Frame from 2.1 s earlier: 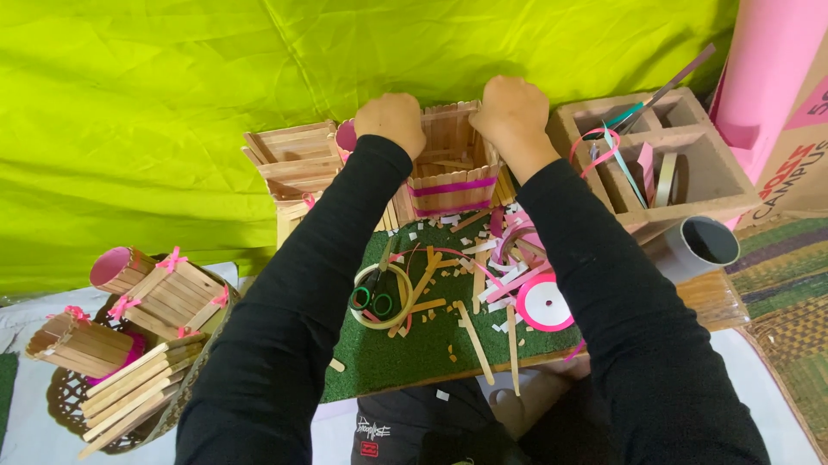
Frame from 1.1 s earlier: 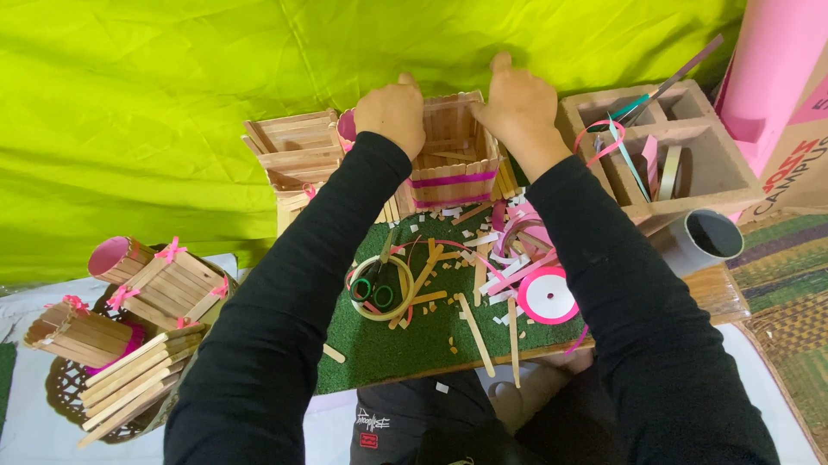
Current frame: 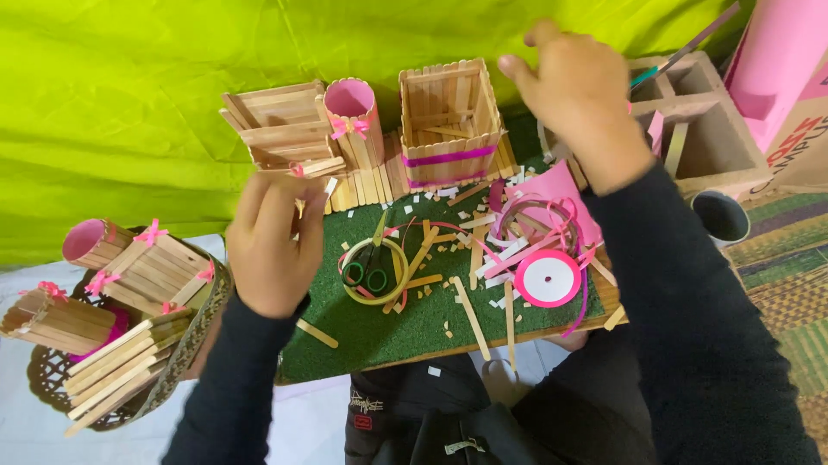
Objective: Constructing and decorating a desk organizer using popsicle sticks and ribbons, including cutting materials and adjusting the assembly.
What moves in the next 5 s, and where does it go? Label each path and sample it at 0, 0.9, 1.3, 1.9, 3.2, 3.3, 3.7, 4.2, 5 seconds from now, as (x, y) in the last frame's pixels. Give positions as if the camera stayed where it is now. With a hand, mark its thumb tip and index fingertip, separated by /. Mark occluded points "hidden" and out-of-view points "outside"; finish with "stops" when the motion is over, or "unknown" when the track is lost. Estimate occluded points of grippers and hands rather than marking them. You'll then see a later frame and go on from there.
green-handled scissors: (369, 264) (369, 264) (369, 264) (369, 264) (375, 268) (367, 266) (243, 286) (304, 288) (350, 281)
crossed popsicle stick frame: (419, 253) (419, 253) (419, 253) (419, 253) (419, 253) (419, 253) (424, 270) (426, 186) (338, 96)
left hand: (315, 197)/(313, 193) (350, 317)/(313, 294) (361, 307)/(305, 278) (361, 309)/(304, 279) (383, 279)/(370, 255) (372, 282)/(364, 259) (243, 296)/(246, 277) (302, 300)/(305, 281) (268, 228)/(256, 208)
right hand: (511, 59)/(538, 40) (537, 359)/(546, 353) (527, 362)/(533, 357) (508, 355)/(511, 346) (420, 251)/(425, 260) (423, 249)/(427, 258) (451, 243)/(451, 243) (484, 173)/(482, 161) (370, 93)/(373, 85)

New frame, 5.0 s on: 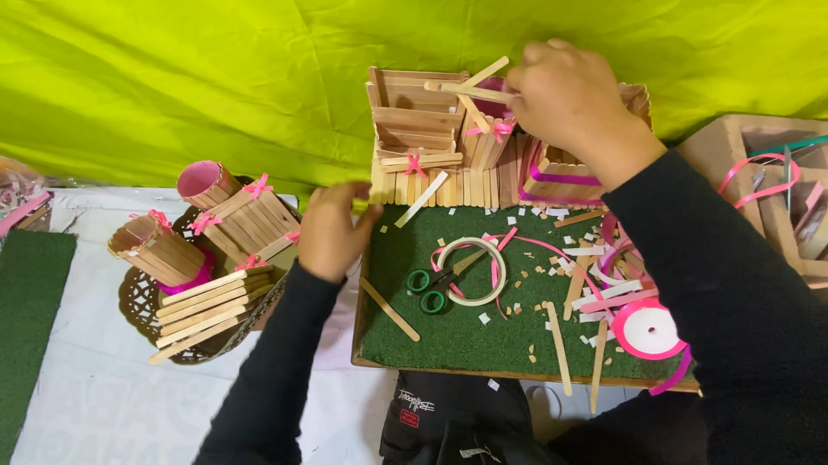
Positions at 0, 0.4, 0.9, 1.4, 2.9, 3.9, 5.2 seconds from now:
left hand: (373, 210)/(366, 187) (388, 176)/(373, 156) (382, 175)/(369, 156) (385, 175)/(376, 160) (383, 150)/(387, 140) (383, 149)/(383, 148) (382, 151)/(388, 139)
right hand: (518, 97)/(521, 89) (467, 150)/(475, 153) (454, 168)/(452, 164) (457, 167)/(457, 165) (456, 156)/(458, 154) (477, 172)/(485, 175) (471, 167)/(478, 170)

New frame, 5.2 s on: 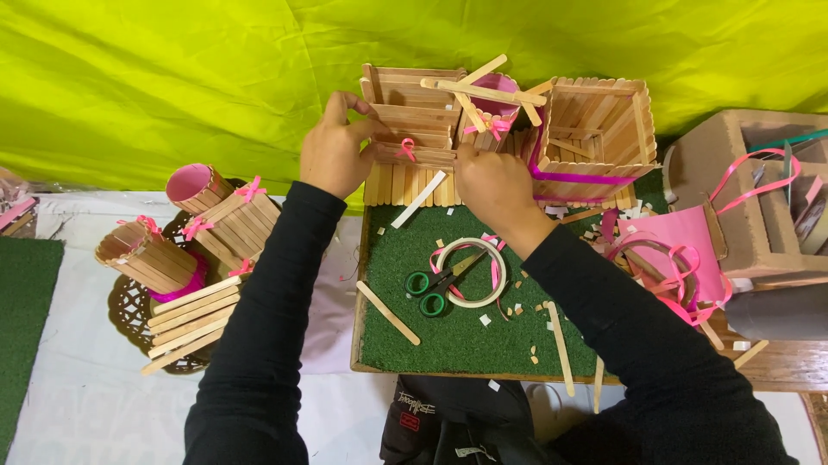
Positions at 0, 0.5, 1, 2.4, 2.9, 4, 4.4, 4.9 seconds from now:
white paper strip: (419, 199) (419, 199) (419, 199) (469, 273) (599, 285) (610, 317) stops
thin pink ribbon piece: hidden hidden hidden hidden (558, 260) (558, 260) (516, 255) (647, 305)
left hand: (375, 148)/(381, 136) (378, 148)/(380, 145) (380, 150)/(382, 148) (403, 299)/(397, 277) (554, 400)/(541, 394) (442, 289)/(440, 268) (463, 302)/(457, 282) (621, 312)/(628, 306)
right hand: (467, 163)/(474, 166) (465, 169)/(472, 181) (463, 165)/(474, 183) (487, 274)/(489, 270) (611, 307)/(613, 283) (574, 293)/(560, 289) (533, 239)/(535, 253) (691, 307)/(692, 306)

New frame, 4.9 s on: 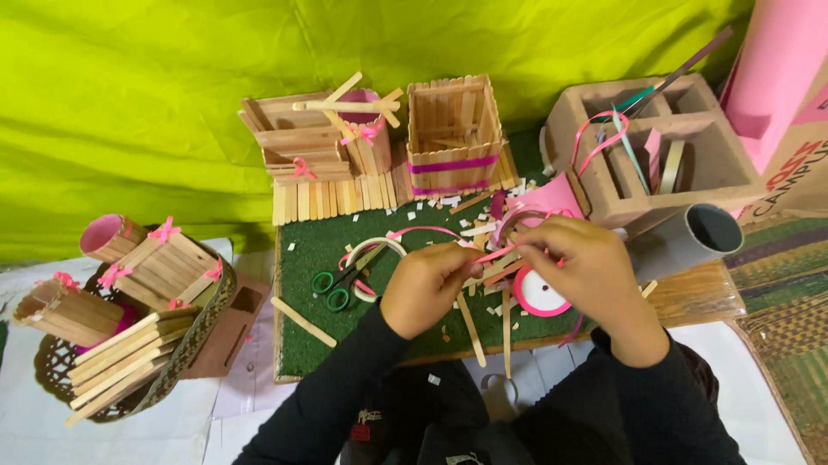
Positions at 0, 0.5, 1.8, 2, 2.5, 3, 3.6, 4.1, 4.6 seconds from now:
thin pink ribbon piece: (493, 254) (496, 213) (481, 214) (467, 214) (479, 211) (471, 210) (466, 208) (464, 209) (470, 198)
left hand: (478, 266)/(483, 260) (479, 222)/(495, 206) (469, 223)/(477, 219) (471, 218)/(472, 209) (479, 227)/(475, 212) (471, 219)/(470, 208) (470, 216)/(467, 211) (466, 212)/(465, 212) (464, 214)/(464, 203)
right hand: (522, 247)/(520, 246) (502, 226)/(502, 219) (487, 229)/(489, 220) (475, 221)/(475, 214) (487, 212)/(483, 215) (477, 224)/(480, 211) (475, 216)/(476, 209) (477, 220)/(475, 220) (478, 210)/(480, 208)

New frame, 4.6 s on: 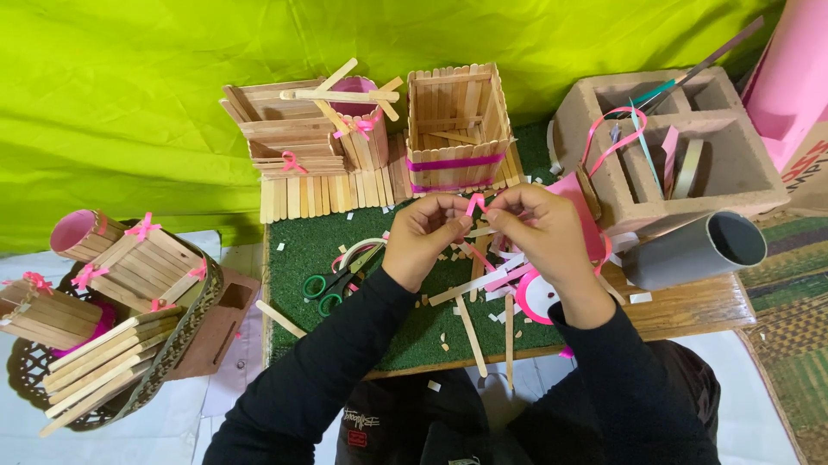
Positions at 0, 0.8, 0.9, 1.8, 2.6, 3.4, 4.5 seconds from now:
thin pink ribbon piece: (476, 203) (481, 215) (481, 215) (476, 217) (464, 215) (458, 200) (472, 210)
right hand: (484, 217)/(486, 215) (481, 226)/(483, 216) (483, 226)/(482, 213) (481, 226)/(483, 215) (473, 212)/(473, 223) (488, 248)/(478, 202) (476, 222)/(481, 192)

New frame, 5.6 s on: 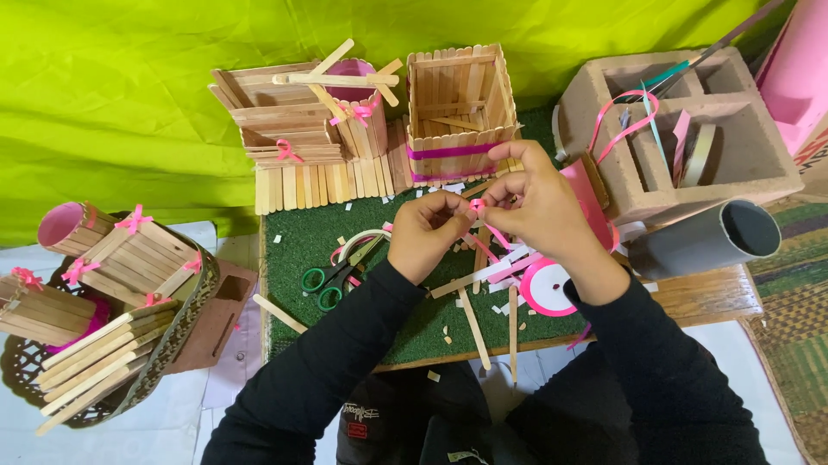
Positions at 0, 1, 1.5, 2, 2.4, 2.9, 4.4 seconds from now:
thin pink ribbon piece: (477, 207) (481, 205) (469, 199) (472, 201) (468, 203) (463, 198) (459, 205)
right hand: (489, 195)/(502, 141) (483, 216)/(499, 140) (483, 210)/(482, 179) (482, 215)/(475, 168) (483, 212)/(473, 164) (488, 206)/(474, 172) (473, 216)/(471, 208)

